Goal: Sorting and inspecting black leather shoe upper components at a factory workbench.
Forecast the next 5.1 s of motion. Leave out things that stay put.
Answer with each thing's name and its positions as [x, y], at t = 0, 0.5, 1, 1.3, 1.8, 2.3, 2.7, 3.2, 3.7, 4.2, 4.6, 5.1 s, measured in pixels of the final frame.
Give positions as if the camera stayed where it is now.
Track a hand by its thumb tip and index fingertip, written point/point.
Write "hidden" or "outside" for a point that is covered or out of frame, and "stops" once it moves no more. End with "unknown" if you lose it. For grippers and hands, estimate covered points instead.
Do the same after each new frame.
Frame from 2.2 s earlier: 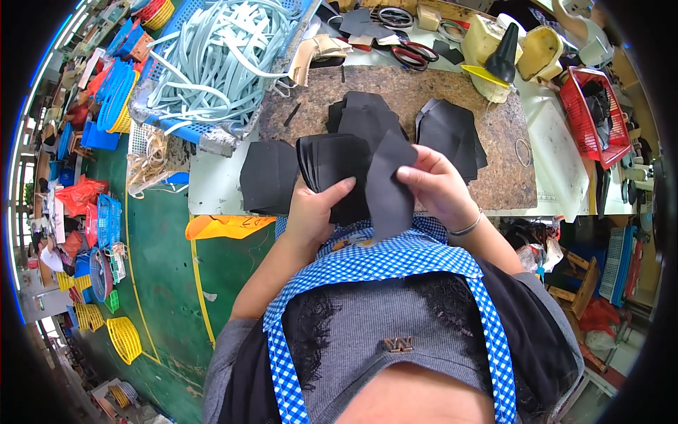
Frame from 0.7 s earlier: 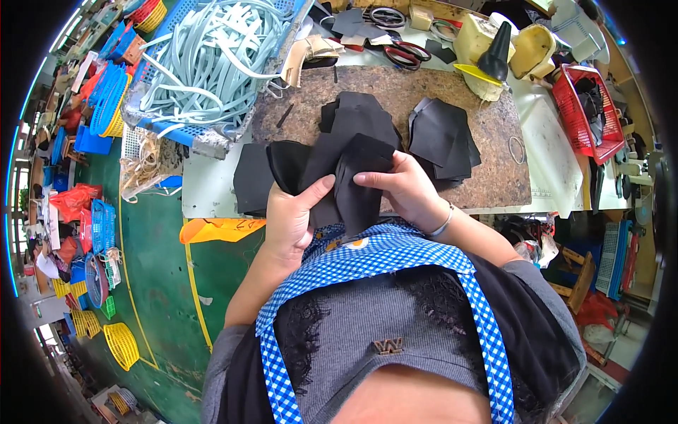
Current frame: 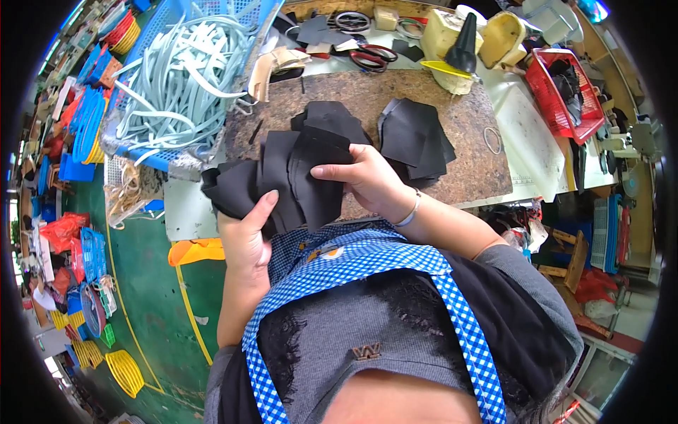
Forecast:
stack of black leather pieces: [270, 182] [246, 187] [267, 185] [290, 190] [277, 185] [290, 179] [276, 183] [260, 180] [292, 181] [304, 178] [308, 177] [315, 180]
left hand: [275, 195]/[255, 169] [251, 191]/[232, 168] [289, 184]/[279, 168] [315, 195]/[303, 173] [289, 186]/[290, 170] [298, 187]/[296, 167] [295, 193]/[282, 170] [278, 189]/[258, 167] [308, 183]/[297, 163] [310, 177]/[306, 158] [322, 183]/[317, 160] [308, 176]/[302, 158]
right hand: [316, 173]/[314, 158] [344, 130]/[355, 105] [342, 131]/[346, 116] [313, 185]/[327, 172] [339, 118]/[347, 109] [320, 171]/[332, 172] [318, 169]/[319, 162] [330, 139]/[342, 106] [329, 187]/[329, 180] [339, 186]/[335, 171] [340, 197]/[337, 184] [352, 183]/[344, 170]

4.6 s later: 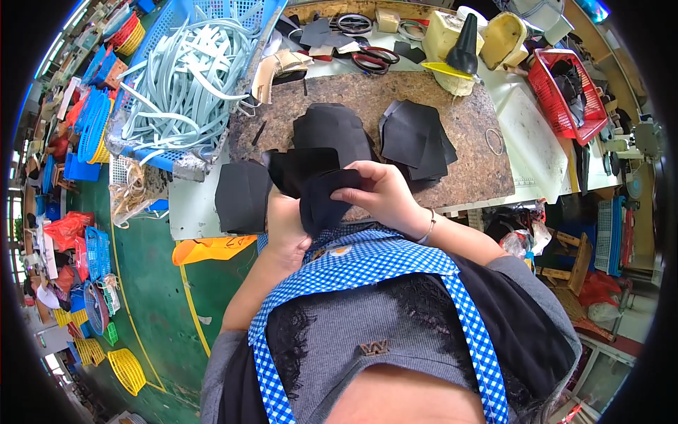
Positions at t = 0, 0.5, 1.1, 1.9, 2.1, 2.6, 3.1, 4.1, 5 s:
stack of black leather pieces: [309, 178] [315, 181] [316, 192] [334, 180] [350, 190] [405, 134] stops
stack of black leather pieces: [243, 195] [243, 195] [243, 195] [243, 195] [243, 195] [243, 195] [252, 194] [309, 182] [282, 180]
left hand: [322, 183]/[318, 161] [309, 177]/[303, 159] [313, 180]/[307, 163] [306, 173]/[301, 158] [311, 178]/[314, 169] [300, 197]/[297, 192] [254, 203]/[222, 184] [322, 198]/[327, 173] [306, 188]/[300, 168]
right hand: [341, 198]/[338, 185] [352, 184]/[344, 171] [348, 200]/[339, 159] [364, 182]/[356, 152] [350, 192]/[343, 176] [408, 126]/[417, 105] [312, 214]/[297, 188] [331, 173]/[329, 170] [331, 186]/[327, 172]

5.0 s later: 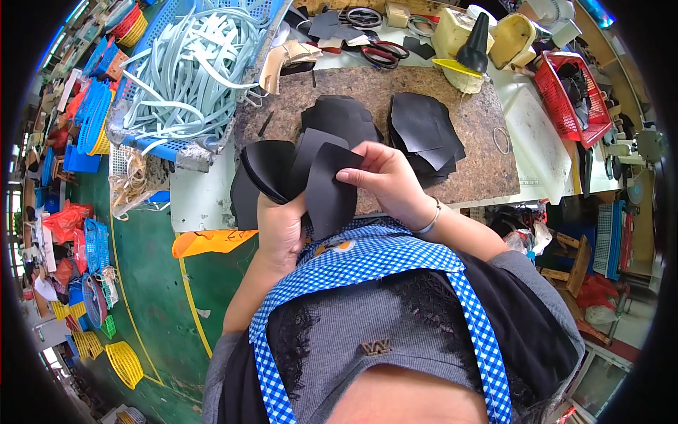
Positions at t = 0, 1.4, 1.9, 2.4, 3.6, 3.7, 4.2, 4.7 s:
stack of black leather pieces: [291, 172] [282, 170] [248, 179] [294, 166] [290, 169] [289, 169] [259, 170] [278, 163]
left hand: [316, 180]/[311, 160] [302, 181]/[293, 155] [263, 174]/[269, 167] [311, 179]/[297, 154] [305, 176]/[296, 154] [303, 178]/[294, 154] [273, 179]/[260, 159] [309, 173]/[306, 158]
right hand: [343, 179]/[338, 164] [337, 165]/[334, 150] [351, 121]/[341, 120] [327, 161]/[327, 157] [332, 161]/[339, 158] [332, 159]/[333, 155] [349, 128]/[354, 107] [345, 174]/[336, 159]

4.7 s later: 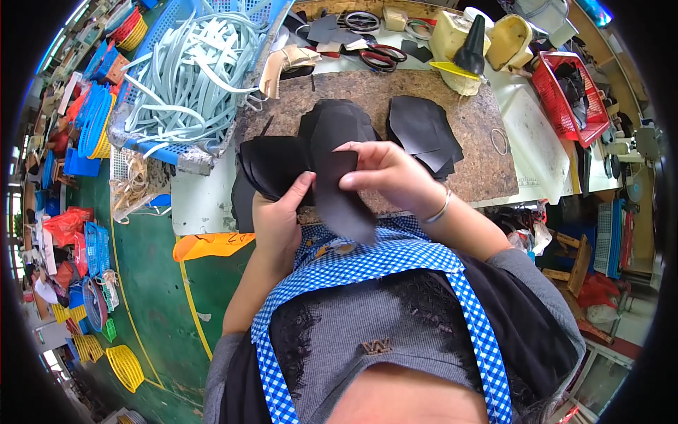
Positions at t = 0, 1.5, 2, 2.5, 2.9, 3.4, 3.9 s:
stack of black leather pieces: [278, 166] [300, 166] [300, 162] [287, 167] [276, 167] [261, 183] [261, 165]
left hand: [308, 176]/[305, 161] [328, 177]/[325, 157] [329, 179]/[325, 156] [326, 186]/[316, 159] [307, 180]/[287, 154] [309, 195]/[288, 173] [288, 174]/[290, 163]
right hand: [343, 176]/[335, 162] [341, 175]/[342, 169] [345, 174]/[346, 160] [361, 163]/[356, 146] [368, 154]/[365, 150] [350, 181]/[341, 166] [380, 161]/[361, 146]

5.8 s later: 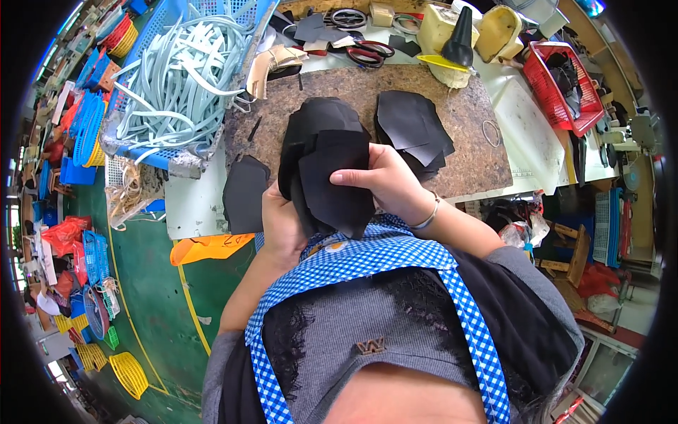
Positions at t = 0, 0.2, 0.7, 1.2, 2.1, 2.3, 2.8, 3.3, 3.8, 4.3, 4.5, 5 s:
stack of black leather pieces: [318, 182] [281, 165] [347, 170] [338, 175] [280, 176] [298, 180] [325, 121] [325, 121] [325, 121] [325, 121] [325, 121] hidden
stack of black leather pieces: [245, 194] [245, 194] [245, 194] [245, 194] hidden hidden [247, 192] [245, 193] [302, 187] [290, 180] [283, 177] [257, 178]
left hand: [313, 178]/[320, 164] [294, 166]/[300, 155] [328, 172]/[330, 163] [307, 171]/[312, 168] [253, 169]/[271, 141] [269, 170]/[286, 147] [246, 192]/[224, 185] [245, 195]/[233, 189] [311, 198]/[322, 169] [308, 190]/[305, 164] [304, 184]/[298, 163] [277, 184]/[263, 164]
right hand: [336, 181]/[329, 157] [385, 130]/[385, 111] [355, 157]/[367, 162] [353, 158]/[351, 138] [392, 133]/[392, 114] [392, 132]/[403, 102] [331, 143]/[333, 109] [332, 155]/[330, 132] [315, 171]/[322, 161] [322, 176]/[329, 173] [325, 175]/[325, 168] [324, 141]/[348, 93]

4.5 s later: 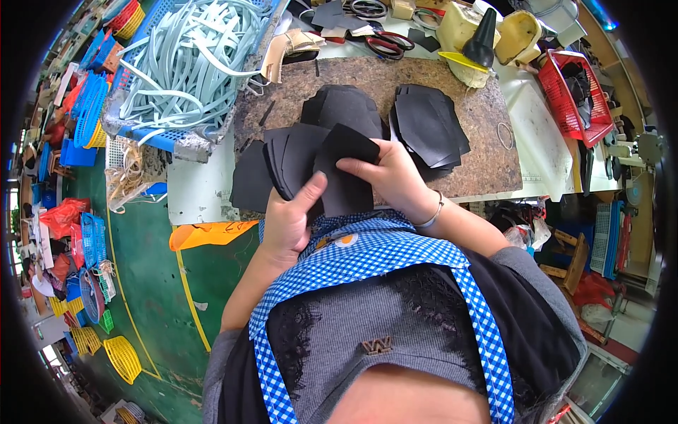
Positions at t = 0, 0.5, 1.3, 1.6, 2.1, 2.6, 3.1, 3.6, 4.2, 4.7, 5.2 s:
stack of black leather pieces: [299, 164] [270, 165] [274, 157] [268, 161] [292, 159] [274, 155] [276, 160] [284, 155] [296, 161] [288, 152] [292, 157]
left hand: [320, 173]/[314, 151] [291, 172]/[276, 150] [292, 168]/[281, 142] [300, 166]/[287, 143] [309, 164]/[297, 140] [289, 163]/[276, 139] [286, 162]/[277, 138] [304, 165]/[291, 143] [308, 164]/[297, 142] [305, 162]/[289, 137] [315, 165]/[301, 142]
right hand: [342, 165]/[341, 157] [343, 130]/[372, 82] [345, 131]/[360, 101] [351, 128]/[373, 114] [336, 148]/[339, 147] [356, 126]/[362, 106] [336, 141]/[331, 136] [337, 133]/[339, 136] [332, 151]/[344, 150] [351, 109]/[341, 114] [328, 150]/[347, 136]

